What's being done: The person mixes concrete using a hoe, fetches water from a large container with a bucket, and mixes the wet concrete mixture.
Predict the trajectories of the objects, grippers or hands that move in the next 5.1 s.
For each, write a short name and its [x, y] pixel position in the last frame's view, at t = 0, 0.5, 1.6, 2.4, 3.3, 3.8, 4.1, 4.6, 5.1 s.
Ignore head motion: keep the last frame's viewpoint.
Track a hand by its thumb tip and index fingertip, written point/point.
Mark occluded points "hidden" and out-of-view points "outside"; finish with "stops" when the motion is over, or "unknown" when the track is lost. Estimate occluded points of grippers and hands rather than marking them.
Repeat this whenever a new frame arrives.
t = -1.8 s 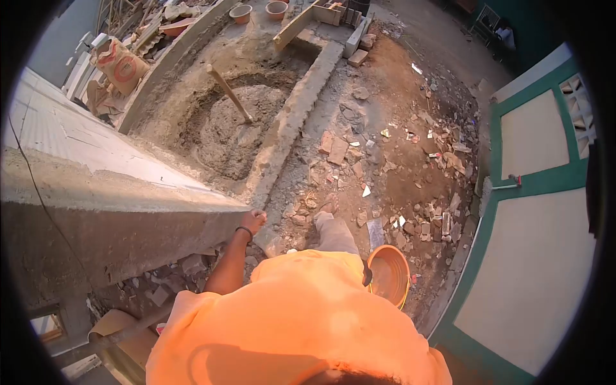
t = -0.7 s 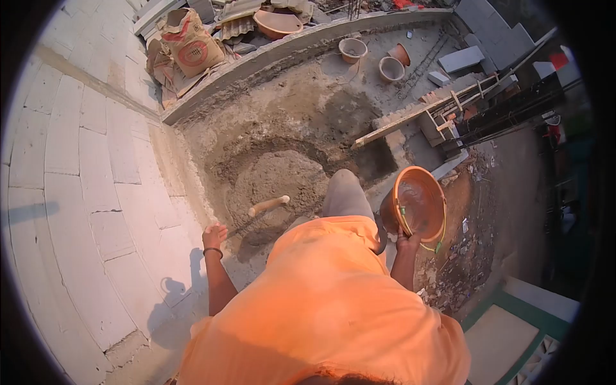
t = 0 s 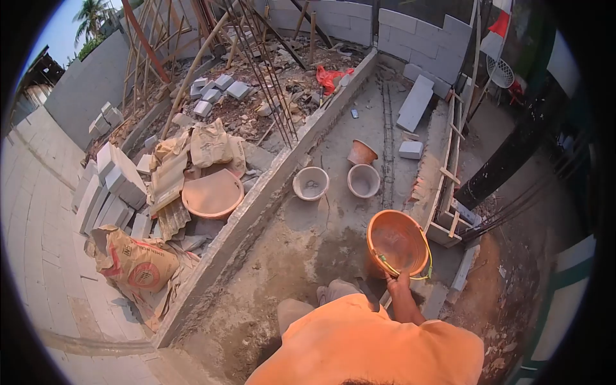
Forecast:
orange bucket with yellow-green handle: [397, 244] [415, 213] [379, 250] [413, 218] [425, 187] [443, 193] [449, 180] [448, 154] [440, 113]
long steel rebar frame: [388, 144] [388, 144] [388, 144] [380, 138] [363, 107] [353, 121] stops
left hand: [262, 347]/[265, 348] [225, 192]/[226, 196] [381, 211]/[378, 211] [373, 166]/[371, 168] [321, 164]/[319, 167] [300, 159]/[300, 163] [311, 143]/[312, 145] [329, 134]/[330, 135] [378, 99]/[377, 102]
right hand: [402, 267]/[399, 265] [408, 234]/[407, 235] [374, 243]/[368, 249] [405, 220]/[403, 226] [418, 197]/[417, 201] [432, 206]/[431, 208] [441, 190]/[441, 192] [446, 163]/[446, 166] [449, 122]/[448, 124]

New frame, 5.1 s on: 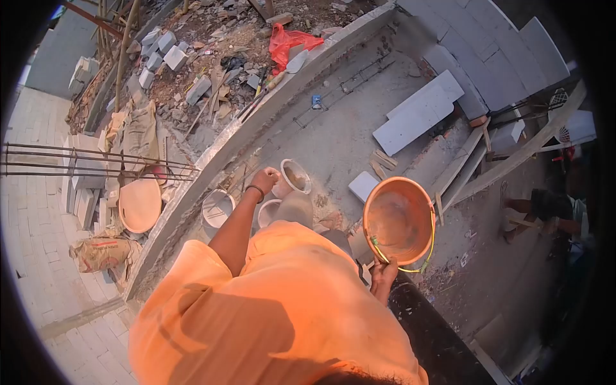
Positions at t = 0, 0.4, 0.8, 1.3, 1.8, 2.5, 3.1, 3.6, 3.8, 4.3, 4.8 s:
orange bucket with yellow-green handle: [398, 221] [413, 181] [417, 142] [407, 106] [377, 77] [415, 97] [430, 175] [428, 216] [441, 208] [461, 170] [456, 168]
left hand: [279, 175]/[278, 175] [359, 165]/[355, 166] [404, 137]/[392, 146] [383, 114]/[381, 118] [352, 83]/[348, 81] [386, 84]/[388, 86] [423, 142]/[418, 143] [360, 98]/[357, 92] [336, 83]/[342, 83] [401, 31]/[398, 32] [377, 36]/[375, 38]
right hand: [389, 256]/[389, 252] [415, 216]/[412, 211] [419, 182]/[415, 179] [409, 133]/[407, 134] [421, 214]/[419, 214] [445, 162]/[440, 170] [419, 206]/[420, 204] [409, 231]/[411, 230] [426, 215]/[426, 216] [456, 173]/[451, 178] [454, 172]/[451, 176]

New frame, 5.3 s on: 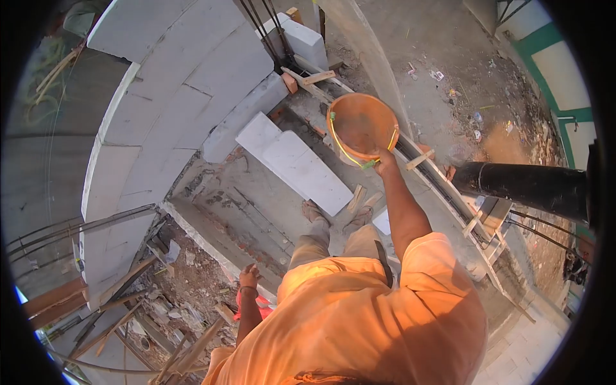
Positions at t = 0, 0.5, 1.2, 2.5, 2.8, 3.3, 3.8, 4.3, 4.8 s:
orange bucket with yellow-green handle: [362, 129] [409, 185] [408, 176] [450, 231] [441, 267] [457, 296] [462, 252] [475, 271] [476, 267]
left hand: [255, 265]/[254, 263] [275, 273]/[273, 269] [276, 268]/[274, 264] [294, 243]/[292, 237] [515, 345]/[533, 327] [452, 275]/[459, 260] [229, 268]/[232, 268] [340, 261]/[336, 257] [366, 266]/[360, 261]
right hand: [378, 145]/[375, 145] [414, 208]/[414, 203] [420, 187]/[417, 188] [444, 254]/[444, 252] [438, 284]/[434, 278] [452, 311]/[452, 307] [465, 268]/[464, 266] [474, 287]/[473, 284] [479, 278]/[476, 279]

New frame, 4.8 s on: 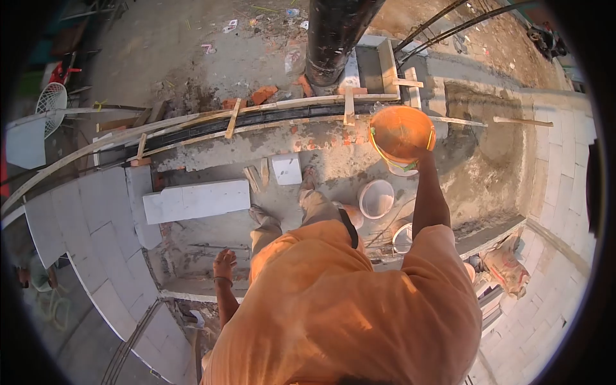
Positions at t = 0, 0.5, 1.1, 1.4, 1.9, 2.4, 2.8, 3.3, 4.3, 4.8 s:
orange bucket with yellow-green handle: [401, 139] [405, 167] [253, 197] [201, 204] [153, 171] [175, 195] [278, 235] [354, 296] [396, 281] [443, 254]
left hand: [229, 251]/[229, 248] [219, 256]/[220, 253] [196, 264]/[198, 261] [218, 279]/[219, 277] [230, 287]/[234, 286] [214, 278]/[218, 276] [172, 257]/[176, 259] [232, 222]/[233, 213] [340, 90]/[337, 87] [354, 119]/[352, 124]
right hand: [415, 146]/[417, 148] [410, 194]/[409, 188] [280, 215]/[282, 208] [223, 217]/[227, 207] [158, 175]/[162, 168] [197, 208]/[200, 200] [292, 263]/[293, 259] [333, 308]/[333, 306] [376, 284]/[379, 280] [424, 260]/[422, 259]

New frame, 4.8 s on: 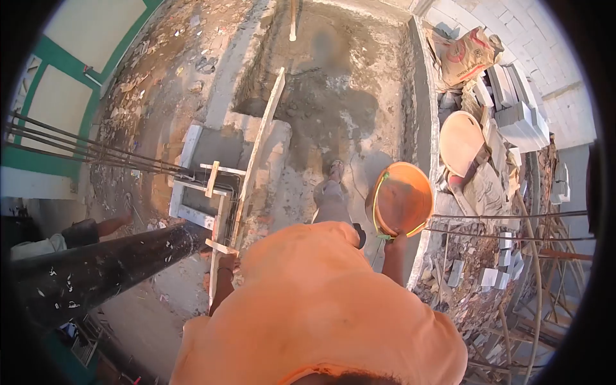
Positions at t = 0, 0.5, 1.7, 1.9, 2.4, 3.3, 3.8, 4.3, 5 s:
orange bucket with yellow-green handle: [400, 199] [349, 67] [213, 94] stops
small cement-stained orange bucket: [333, 227] [333, 227] [333, 227] [333, 227] [333, 227] [328, 198] [342, 216] [313, 119] [315, 121]
left hand: [231, 253]/[235, 255] [284, 161]/[284, 163] [392, 112]/[396, 115] [386, 113]/[389, 116] [366, 150]/[371, 161] [374, 168]/[376, 172] [379, 157]/[379, 162] [381, 144]/[381, 149] [361, 75]/[360, 79]
right hand: [395, 229]/[396, 226] [374, 91]/[373, 91] [228, 89]/[231, 92] [227, 83]/[231, 87] [314, 115]/[315, 115] [333, 186]/[336, 189] [351, 194]/[354, 193] [326, 110]/[324, 107] [370, 25]/[371, 26]

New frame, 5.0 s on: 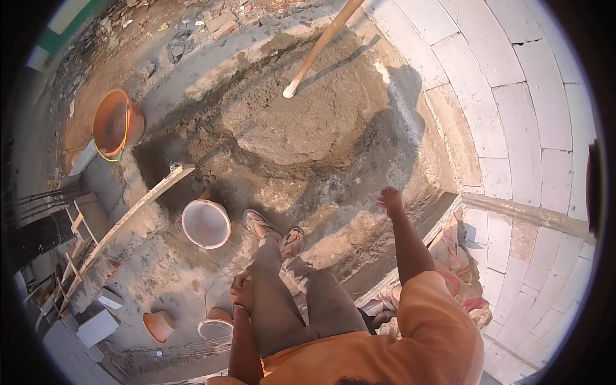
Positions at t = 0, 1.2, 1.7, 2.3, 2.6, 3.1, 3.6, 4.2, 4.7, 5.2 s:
hoe with wooden handle: [321, 44] [329, 139] [326, 110] [321, 154] [316, 140] [333, 107] [328, 153] [339, 99] [343, 120] [356, 91]
left hand: [247, 277]/[246, 275] [373, 193]/[360, 190] [325, 149]/[314, 146] [271, 240]/[264, 230] [311, 201]/[304, 196] [320, 148]/[310, 145] [306, 240]/[297, 235] [339, 149]/[328, 148] [370, 134]/[344, 136] [364, 163]/[331, 137]
right hand: [377, 193]/[378, 192] [323, 131]/[329, 128] [315, 79]/[317, 80] [299, 134]/[303, 137] [306, 115]/[308, 117] [323, 75]/[325, 77] [307, 138]/[312, 138] [324, 65]/[327, 66] [312, 101]/[313, 101] [296, 106]/[298, 108]

